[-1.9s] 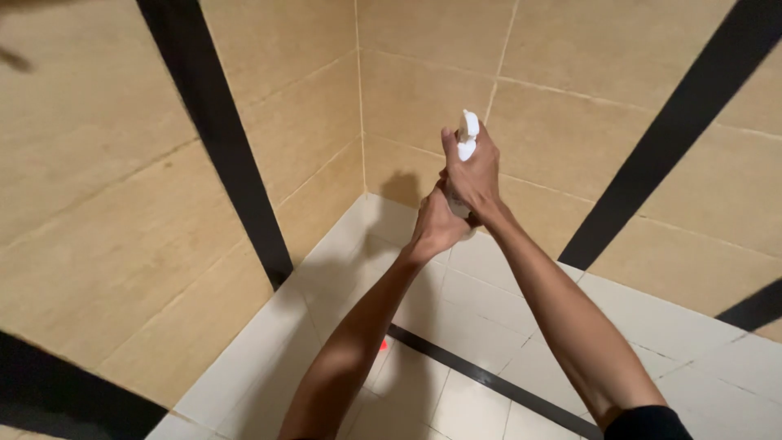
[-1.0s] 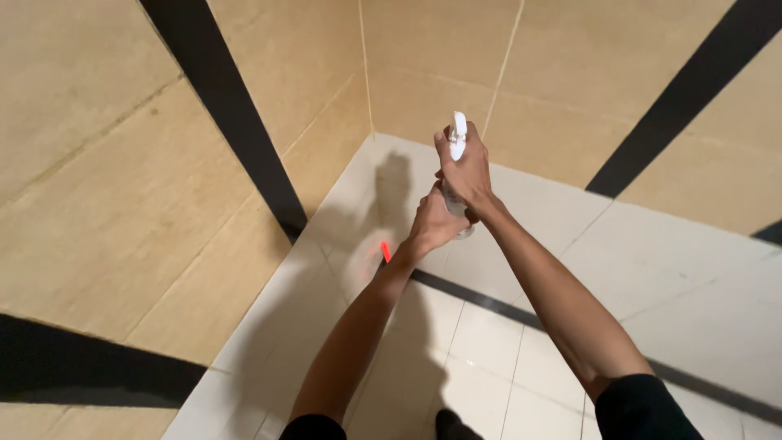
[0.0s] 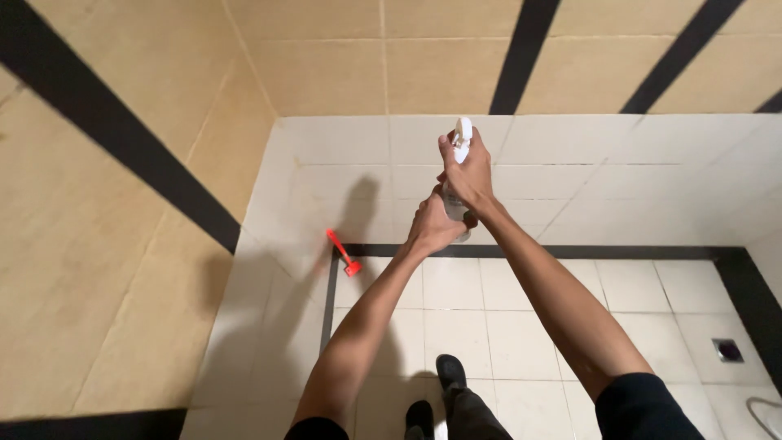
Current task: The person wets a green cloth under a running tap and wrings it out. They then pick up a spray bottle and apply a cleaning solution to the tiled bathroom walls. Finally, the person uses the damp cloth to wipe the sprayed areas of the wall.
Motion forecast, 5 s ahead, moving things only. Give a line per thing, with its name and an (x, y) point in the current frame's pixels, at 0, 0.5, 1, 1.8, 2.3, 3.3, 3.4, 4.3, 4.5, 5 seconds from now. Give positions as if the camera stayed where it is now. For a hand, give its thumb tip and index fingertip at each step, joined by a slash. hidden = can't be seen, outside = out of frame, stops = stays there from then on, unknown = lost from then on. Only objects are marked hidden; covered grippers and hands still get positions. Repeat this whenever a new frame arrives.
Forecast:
clear spray bottle with white trigger: (459, 182) (478, 182) (483, 135) (514, 43) (545, 51) (762, 29) outside outside (723, 99) (631, 130)
left hand: (476, 224)/(453, 191) (492, 227)/(472, 188) (499, 184)/(472, 136) (528, 111)/(496, 10) (555, 119)/(517, 66) (744, 104)/(699, 45) (766, 106)/(720, 51) (778, 139)/(724, 96) (718, 154)/(667, 117) (641, 175)/(595, 146)
right hand: (441, 137)/(450, 141) (463, 134)/(470, 143) (463, 72)/(474, 90) outside outside outside outside outside (750, 34)/(748, 37) (631, 75)/(637, 90)

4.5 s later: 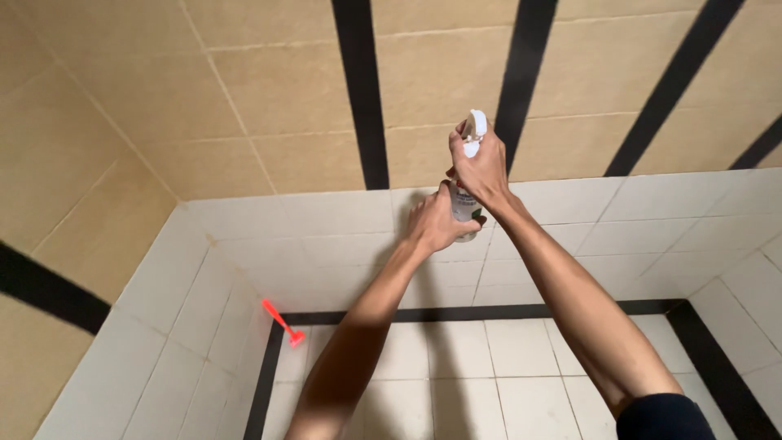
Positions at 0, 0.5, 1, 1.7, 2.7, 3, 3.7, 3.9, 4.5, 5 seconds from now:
clear spray bottle with white trigger: (468, 180) (415, 206) (488, 203) (505, 238) (405, 260) (406, 262) (484, 242) (529, 232) (657, 146) (728, 143)
left hand: (482, 225)/(450, 193) (435, 244)/(405, 220) (497, 249)/(469, 219) (515, 279)/(485, 246) (424, 294)/(397, 274) (425, 297)/(397, 276) (496, 293)/(473, 253) (542, 283)/(522, 233) (671, 198)/(638, 138) (744, 188)/(710, 135)
right hand: (452, 132)/(459, 133) (391, 164)/(403, 174) (473, 155)/(485, 161) (495, 192)/(501, 197) (384, 223)/(392, 230) (383, 224)/(392, 229) (470, 193)/(483, 195) (520, 172)/(532, 172) (657, 78)/(674, 81) (737, 80)/(743, 81)

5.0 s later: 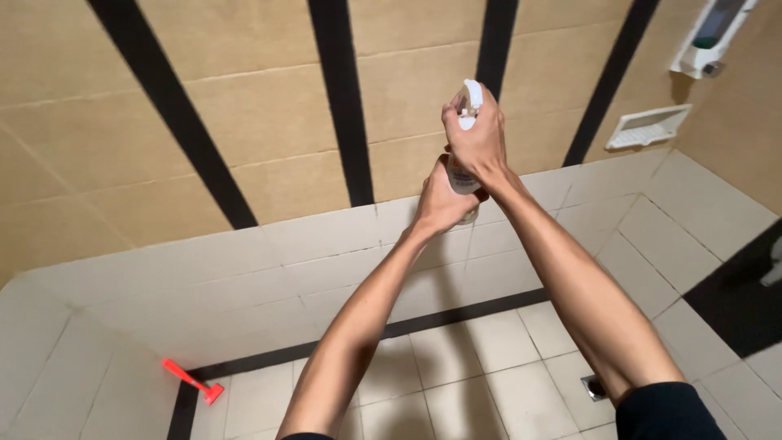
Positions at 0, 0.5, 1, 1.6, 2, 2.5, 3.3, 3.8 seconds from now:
clear spray bottle with white trigger: (466, 158) (528, 151) (496, 197) (470, 247) (412, 253) (377, 259) (491, 252) (553, 207)
left hand: (487, 195)/(463, 151) (546, 191)/(526, 148) (509, 233)/(494, 203) (482, 284)/(470, 247) (429, 288)/(413, 257) (393, 291)/(377, 257) (499, 289)/(484, 255) (567, 241)/(542, 216)
right hand: (449, 106)/(456, 106) (524, 98)/(530, 111) (492, 150)/(498, 149) (460, 200)/(469, 209) (396, 217)/(405, 212) (356, 220)/(369, 224) (486, 211)/(494, 212) (548, 167)/(552, 168)

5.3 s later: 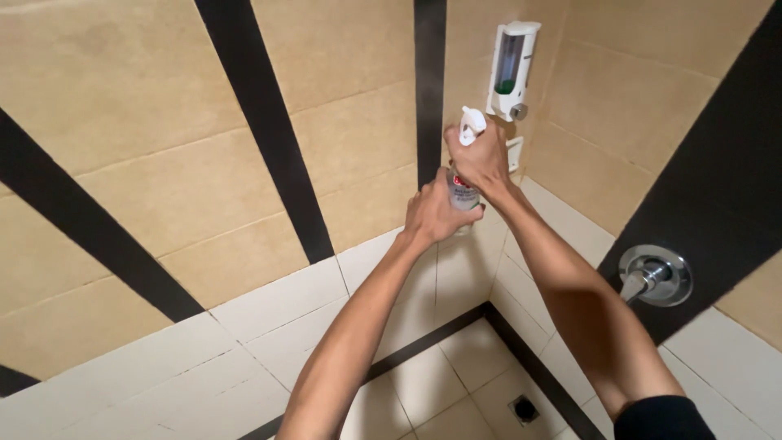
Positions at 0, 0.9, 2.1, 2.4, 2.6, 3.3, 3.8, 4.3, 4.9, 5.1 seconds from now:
clear spray bottle with white trigger: (464, 178) (446, 221) (355, 289) (362, 313) (370, 325) (388, 308) (382, 304) (446, 272) (509, 174) (515, 143)
left hand: (481, 214)/(450, 178) (460, 254)/(436, 221) (378, 320)/(347, 287) (384, 346)/(358, 319) (386, 359)/(367, 326) (402, 350)/(381, 312) (397, 345)/(375, 305) (461, 314)/(436, 280) (526, 208)/(493, 171) (531, 181)/(493, 148)
right hand: (449, 126)/(458, 140) (433, 179)/(445, 190) (328, 250)/(341, 252) (342, 275)/(351, 272) (352, 282)/(363, 289) (369, 261)/(379, 260) (360, 254)/(374, 257) (433, 225)/(441, 221) (498, 124)/(505, 120) (503, 90)/(506, 99)

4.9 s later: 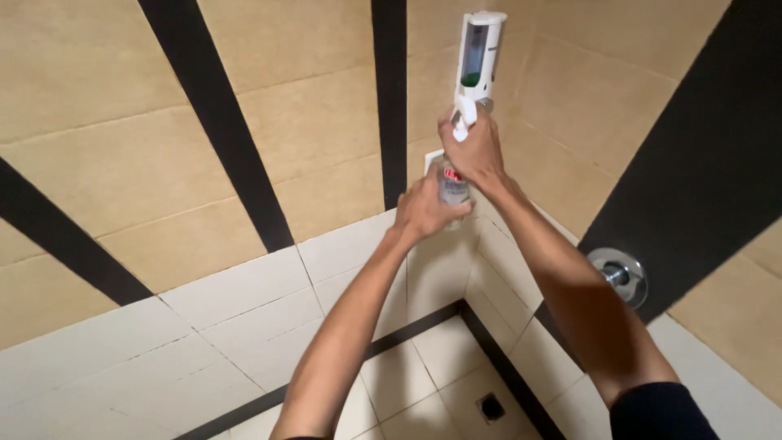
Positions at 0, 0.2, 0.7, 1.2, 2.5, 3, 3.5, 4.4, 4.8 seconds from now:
clear spray bottle with white trigger: (456, 171) (462, 140) (454, 192) (458, 190) (542, 91) (528, 152) (516, 202) (453, 213) (432, 274)
left hand: (471, 207)/(443, 168) (477, 180)/(444, 143) (470, 223)/(442, 200) (474, 218)/(445, 197) (547, 123)/(529, 91) (536, 183)/(515, 161) (526, 230)/(502, 210) (471, 240)/(441, 223) (449, 301)/(423, 284)
right hand: (444, 118)/(452, 114) (449, 83)/(454, 93) (438, 153)/(444, 153) (442, 148)/(449, 156) (543, 39)/(547, 59) (523, 112)/(529, 117) (509, 162)/(514, 174) (436, 174)/(443, 182) (416, 243)/(421, 240)

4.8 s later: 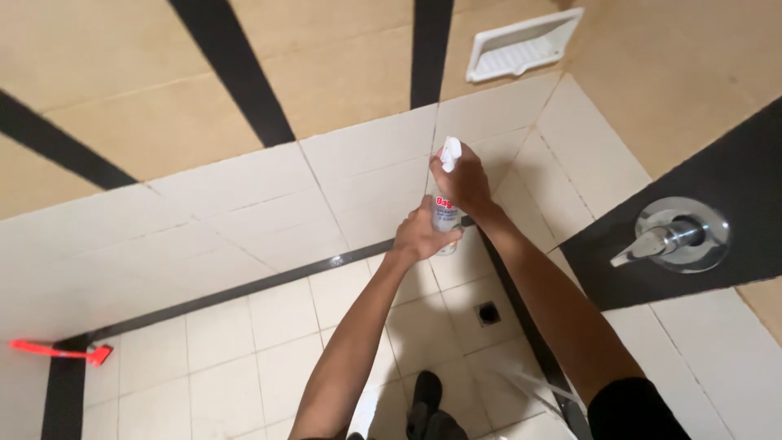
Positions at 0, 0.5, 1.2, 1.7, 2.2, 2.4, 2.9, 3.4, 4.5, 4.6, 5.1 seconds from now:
clear spray bottle with white trigger: (447, 200) (330, 261) outside outside outside outside outside outside outside outside (55, 353)
left hand: (461, 236)/(436, 209) (352, 292)/(329, 268) outside outside outside outside outside outside outside (14, 397)/(12, 355) (85, 383)/(79, 341)
right hand: (434, 160)/(441, 156) (305, 228)/(316, 215) outside outside outside outside outside outside outside outside outside/(26, 337)

